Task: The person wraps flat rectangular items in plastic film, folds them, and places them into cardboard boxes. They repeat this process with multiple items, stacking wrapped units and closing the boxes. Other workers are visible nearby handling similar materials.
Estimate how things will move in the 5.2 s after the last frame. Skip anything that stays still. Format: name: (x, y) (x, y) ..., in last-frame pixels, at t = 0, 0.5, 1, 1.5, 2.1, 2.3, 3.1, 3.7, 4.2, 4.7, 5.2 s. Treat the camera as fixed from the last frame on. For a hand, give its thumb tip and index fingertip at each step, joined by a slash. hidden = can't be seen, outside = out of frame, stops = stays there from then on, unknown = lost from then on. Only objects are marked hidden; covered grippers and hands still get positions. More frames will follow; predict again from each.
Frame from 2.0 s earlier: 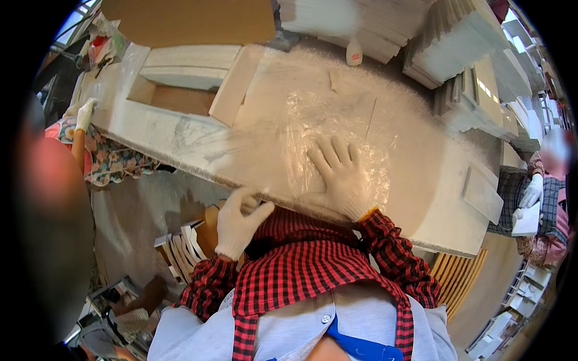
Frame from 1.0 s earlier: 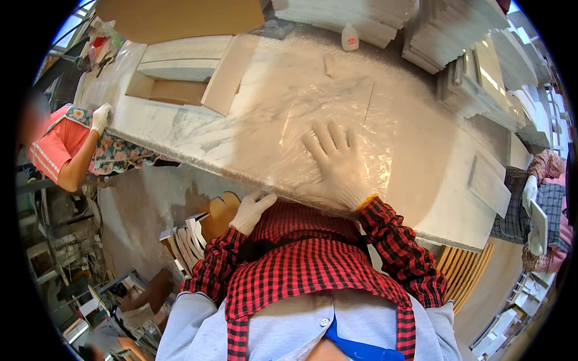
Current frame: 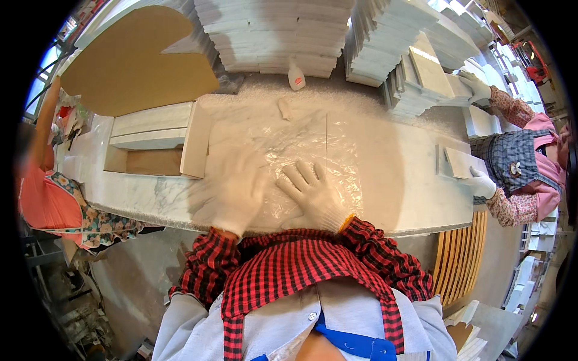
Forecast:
clear plastic film sheet: (307, 171) (306, 174) (307, 168) (308, 168) (306, 168) (306, 168) (316, 180) (298, 168) (308, 167) (304, 162) (300, 159)
white marble tile: (428, 70) (428, 70) (427, 70) (435, 75) (438, 73) (444, 76) (407, 198) (309, 213) (315, 205) (311, 205) (311, 201)
left hand: (264, 175)/(259, 155) (282, 175)/(281, 154) (281, 175)/(280, 156) (285, 174)/(284, 155) (286, 173)/(284, 153) (284, 174)/(283, 154) (284, 167)/(289, 151) (267, 157)/(267, 129) (251, 158)/(246, 119) (251, 158)/(243, 122) (255, 147)/(247, 145)
right hand: (287, 224)/(282, 180) (419, 64)/(432, 54) (409, 56)/(420, 38) (420, 61)/(426, 45) (425, 52)/(429, 48) (441, 57)/(441, 58) (407, 226)/(402, 187) (334, 221)/(312, 199) (313, 218)/(291, 193) (306, 217)/(287, 192) (311, 216)/(288, 190)

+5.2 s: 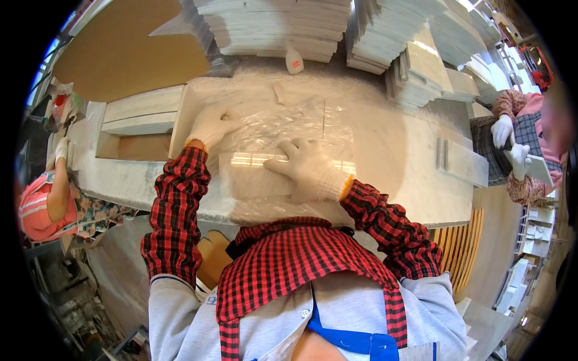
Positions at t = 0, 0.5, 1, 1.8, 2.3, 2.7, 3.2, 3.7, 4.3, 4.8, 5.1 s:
clear plastic film sheet: (284, 135) (282, 138) (275, 141) (255, 160) (290, 154) (277, 163) (302, 182) (292, 169) (284, 168) (286, 171) (281, 173)
white marble tile: (291, 175) (290, 173) (285, 176) (261, 183) (283, 172) stops
pair of white marble tiles: hidden hidden hidden hidden hidden (418, 58) (418, 58) (418, 47) (401, 37) (414, 46) (404, 45)
left hand: (239, 123)/(232, 121) (231, 113)/(224, 112) (229, 109)/(224, 109) (201, 176)/(202, 151) (213, 165)/(214, 159) (235, 167)/(235, 155) (298, 195)/(315, 174) (290, 193)/(296, 172) stops
right hand: (291, 192)/(269, 164) (293, 192)/(271, 164) (293, 189)/(270, 163) (276, 194)/(257, 169) (321, 148)/(321, 142) (333, 176)/(321, 171) (338, 201)/(330, 194) (407, 34)/(415, 28) (388, 48)/(406, 28) (402, 40)/(415, 31) (396, 30)/(412, 25)

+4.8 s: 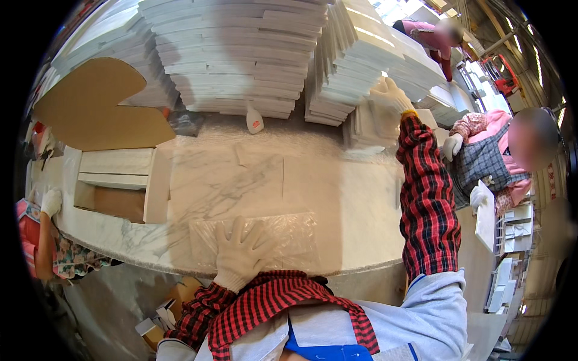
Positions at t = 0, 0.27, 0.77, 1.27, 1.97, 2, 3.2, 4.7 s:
clear plastic film sheet: (264, 242) (259, 244) (254, 239) (251, 250) (244, 281) (244, 281) (244, 281) (237, 230)
pair of white marble tiles: (383, 106) (374, 107) (418, 164) (313, 239) (231, 257) (232, 256) (247, 249) (244, 246)
left hand: (267, 259)/(272, 241) (266, 260)/(271, 242) (270, 253)/(275, 234) (246, 265)/(239, 244) (223, 266)/(217, 236) (219, 260)/(216, 226) (213, 251)/(227, 210) (216, 223)/(183, 187)
right hand: (370, 94)/(382, 81) (364, 85)/(380, 75) (421, 136)/(420, 126) (337, 245)/(341, 198) (273, 249)/(242, 213) (277, 247)/(245, 210) (298, 241)/(268, 207) (288, 160)/(273, 157)

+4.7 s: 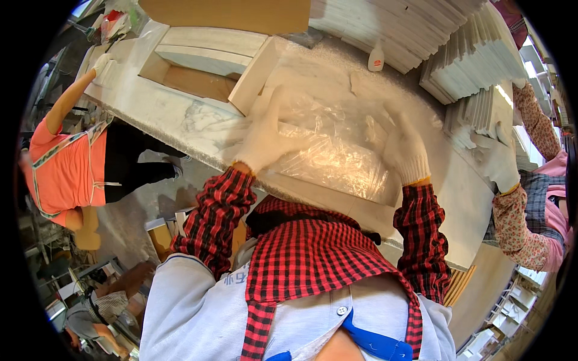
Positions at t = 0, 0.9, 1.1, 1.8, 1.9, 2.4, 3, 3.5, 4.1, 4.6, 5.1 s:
clear plastic film sheet: (330, 149) (340, 147) (346, 141) (345, 134) (342, 134) (339, 144) (336, 144) (345, 128) (340, 139) (364, 119) (364, 119)
pair of white marble tiles: hidden (494, 114) (494, 114) (486, 117) (486, 115) (502, 151) (429, 230) (371, 197) (338, 196) (340, 178) (342, 168)
left hand: (302, 139)/(280, 91) (311, 122)/(313, 109) (327, 143)/(338, 138) (315, 141)/(326, 136) (315, 143)/(326, 131) (312, 140)/(323, 137) (313, 130)/(321, 132) (314, 126)/(323, 129) (313, 130)/(320, 130) (273, 185)/(308, 141) (273, 159)/(272, 118)
right hand: (399, 110)/(381, 102) (351, 104)/(362, 86) (351, 93)/(363, 80) (472, 103)/(498, 93) (471, 100)/(493, 92) (513, 150)/(516, 137) (416, 289)/(449, 234) (395, 263)/(401, 198) (366, 226)/(334, 183) (366, 207)/(360, 161) (408, 181)/(413, 158)

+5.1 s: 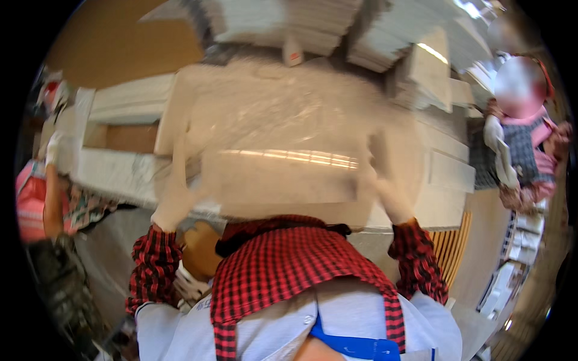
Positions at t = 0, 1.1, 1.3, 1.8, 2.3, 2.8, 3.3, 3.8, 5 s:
clear plastic film sheet: (280, 131) (256, 81) (246, 157) (258, 227) (250, 240) (272, 197) (266, 190) (271, 179) (271, 177)
white marble tile: (432, 70) (432, 70) (432, 70) (432, 70) (432, 70) (432, 70) (432, 70) (432, 70) (443, 69)
left hand: (216, 189)/(203, 149) (193, 91)/(192, 86) (177, 134)/(183, 135) (207, 246)/(213, 248) (210, 257)/(214, 261) (239, 224)/(236, 222) (227, 230)/(223, 224) (276, 202)/(273, 160) (290, 209)/(291, 161)
right hand: (357, 170)/(360, 140) (369, 56)/(354, 51) (416, 137)/(395, 129) (332, 245)/(326, 239) (337, 244)/(330, 238) (338, 240)/(334, 236) (350, 228)/(346, 223) (357, 142)/(357, 128) (425, 53)/(446, 41)

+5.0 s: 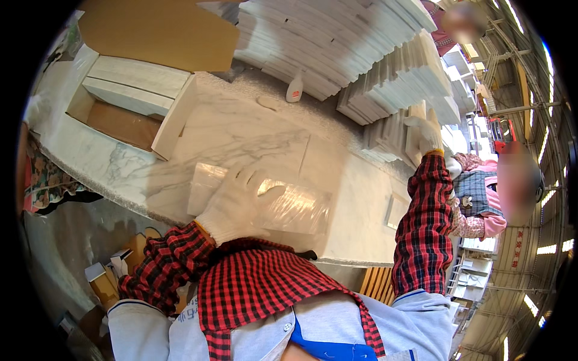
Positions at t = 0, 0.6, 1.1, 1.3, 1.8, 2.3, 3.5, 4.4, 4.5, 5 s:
clear plastic film sheet: (264, 200) (266, 201) (273, 203) (278, 205) (280, 203) (269, 204) (253, 232) (253, 232) (253, 232) (251, 245)
white marble tile: (417, 131) (413, 121) (432, 162) (423, 218) (361, 208) (334, 160) (262, 202) (264, 197) (266, 196) (261, 198)
white marble tile: hidden hidden (427, 163) (419, 216) (356, 211) (322, 171) (326, 166) stops
left hand: (271, 232)/(280, 189) (266, 229)/(276, 189) (261, 231)/(275, 188) (254, 233)/(270, 188) (258, 231)/(274, 187) (262, 233)/(276, 190) (204, 195)/(185, 174) (212, 205)/(240, 162) (211, 204)/(235, 156) (207, 237)/(199, 223)
right hand: (407, 116)/(427, 108) (398, 110)/(411, 106) (427, 164)/(436, 153) (413, 232)/(433, 212) (350, 236)/(376, 200) (330, 193)/(348, 155) (291, 199)/(280, 185) (315, 227)/(306, 182) (317, 224)/(323, 177) (306, 262)/(299, 265)

